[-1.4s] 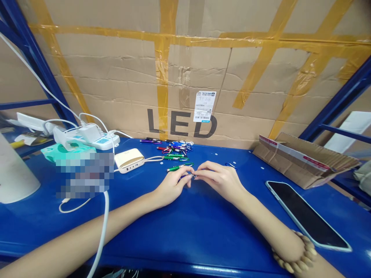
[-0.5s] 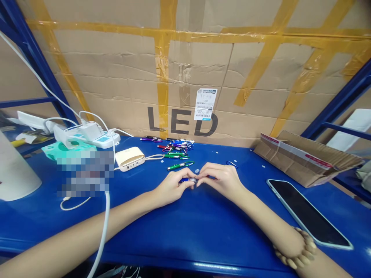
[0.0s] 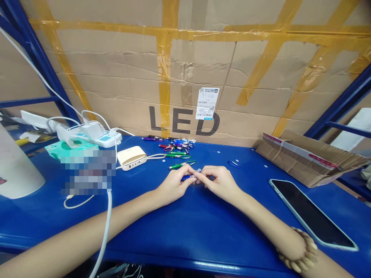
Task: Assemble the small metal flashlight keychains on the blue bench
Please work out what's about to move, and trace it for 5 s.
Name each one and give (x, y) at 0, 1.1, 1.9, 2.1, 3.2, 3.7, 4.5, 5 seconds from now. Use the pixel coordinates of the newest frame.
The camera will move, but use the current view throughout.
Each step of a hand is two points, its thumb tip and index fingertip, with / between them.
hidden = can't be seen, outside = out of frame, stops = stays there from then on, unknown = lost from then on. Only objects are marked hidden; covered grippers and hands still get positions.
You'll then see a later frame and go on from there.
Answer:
blue metal flashlight barrel: (187, 178) (191, 175) (190, 180) (189, 179) (185, 169) (193, 172) (193, 176) (192, 173)
left hand: (196, 177)/(197, 178) (195, 174)/(198, 176) (195, 182)/(198, 177) (195, 181)/(198, 175) (192, 165)/(192, 165) (199, 175)/(201, 173) (198, 179)/(201, 174) (195, 174)/(198, 175)
right hand: (195, 173)/(198, 184) (201, 174)/(197, 176) (200, 177)/(198, 182) (197, 176)/(199, 183) (210, 155)/(211, 161) (202, 167)/(202, 169) (199, 176)/(200, 179) (197, 171)/(201, 173)

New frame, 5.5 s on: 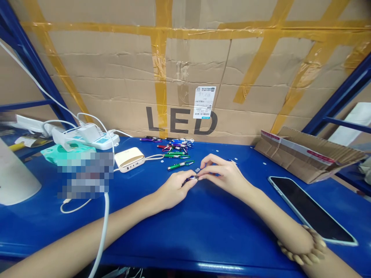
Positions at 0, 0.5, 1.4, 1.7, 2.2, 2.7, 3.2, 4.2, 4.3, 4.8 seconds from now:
left hand: (198, 179)/(200, 184) (190, 180)/(202, 175) (191, 174)/(196, 178) (193, 178)/(197, 183) (193, 179)/(199, 166) (194, 180)/(198, 178) (191, 172)/(197, 172) stops
right hand: (201, 174)/(199, 178) (199, 173)/(198, 177) (199, 173)/(196, 168) (201, 173)/(197, 177) (198, 176)/(197, 179) (197, 176)/(200, 184) (198, 173)/(199, 171) (196, 173)/(201, 178) (196, 173)/(200, 174) (201, 171)/(199, 173)

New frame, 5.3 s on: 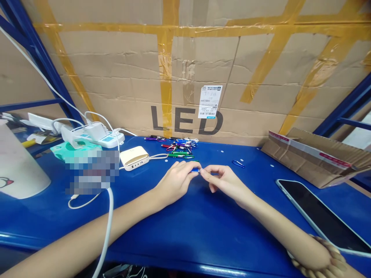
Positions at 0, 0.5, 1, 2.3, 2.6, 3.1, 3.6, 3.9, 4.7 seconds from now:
left hand: (196, 172)/(201, 169) (195, 171)/(201, 169) (197, 178)/(204, 177) (198, 177)/(206, 171) (199, 174)/(206, 170) (198, 175)/(203, 173) (198, 175)/(202, 178) (199, 179)/(203, 175) (198, 178)/(201, 176)
right hand: (198, 172)/(201, 178) (204, 173)/(199, 168) (208, 172)/(206, 179) (202, 174)/(205, 179) (201, 171)/(203, 175) (199, 175)/(202, 178) (205, 173)/(201, 172) (204, 176)/(203, 177) (201, 176)/(204, 186)

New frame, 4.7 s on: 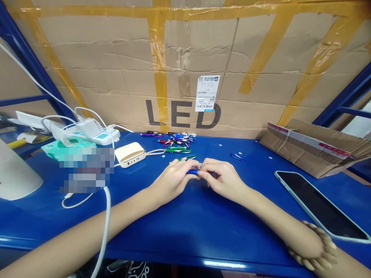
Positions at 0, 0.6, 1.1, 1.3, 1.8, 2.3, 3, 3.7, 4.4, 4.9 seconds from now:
left hand: (196, 173)/(199, 171) (195, 170)/(200, 169) (195, 169)/(197, 167) (196, 173)/(199, 171) (196, 174)/(200, 168) (195, 172)/(199, 171) (197, 173)/(200, 173) (195, 172)/(199, 171) (194, 169)/(200, 169) (194, 170)/(195, 179)
right hand: (199, 171)/(202, 181) (197, 169)/(200, 178) (204, 166)/(200, 166) (206, 166)/(201, 170) (203, 169)/(201, 173) (198, 171)/(202, 174) (203, 170)/(201, 171) (195, 172)/(202, 180) (202, 168)/(197, 166) (207, 165)/(197, 166)

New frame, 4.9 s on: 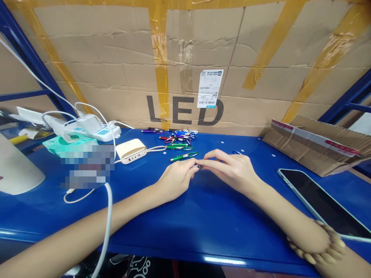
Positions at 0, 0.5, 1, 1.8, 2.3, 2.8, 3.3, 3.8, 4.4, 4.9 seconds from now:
blue metal flashlight barrel: (195, 166) (197, 173) (198, 176) (197, 173) (196, 171) (195, 167) (195, 169) (195, 171) (192, 172) (193, 175)
left hand: (196, 167)/(197, 175) (198, 174)/(201, 178) (200, 179)/(201, 183) (201, 174)/(204, 177) (200, 174)/(204, 169) (196, 167)/(201, 167) (197, 171)/(201, 170) (194, 171)/(199, 172) (199, 171)/(198, 179) (201, 177)/(200, 184)
right hand: (209, 162)/(199, 163) (209, 166)/(205, 174) (204, 172)/(206, 175) (206, 169)/(204, 171) (202, 172)/(204, 173) (199, 171)/(203, 168) (201, 168)/(202, 170) (196, 171)/(200, 175) (198, 170)/(200, 169) (205, 173)/(201, 180)

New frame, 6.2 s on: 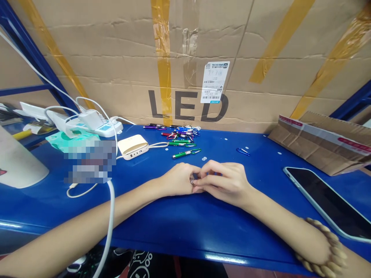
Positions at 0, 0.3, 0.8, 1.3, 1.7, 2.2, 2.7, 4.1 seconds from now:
blue metal flashlight barrel: (192, 178) (192, 174) (196, 165) (198, 167) (193, 159) (191, 158) (193, 160) (197, 166)
small metal end cap: (194, 180) (194, 175) (199, 163) (201, 165) (205, 151) hidden hidden hidden
left hand: (204, 188)/(200, 187) (206, 183)/(197, 182) (207, 176)/(204, 171) (200, 174)/(209, 155) (197, 164)/(204, 156) (198, 163)/(201, 158) (200, 163)/(201, 158) (205, 168)/(201, 169)
right hand: (196, 182)/(198, 183) (197, 177)/(200, 174) (207, 161)/(199, 162) (203, 163)/(203, 165) (208, 153)/(210, 156) (219, 154)/(219, 154) (239, 149)/(237, 148) (227, 147)/(221, 144)

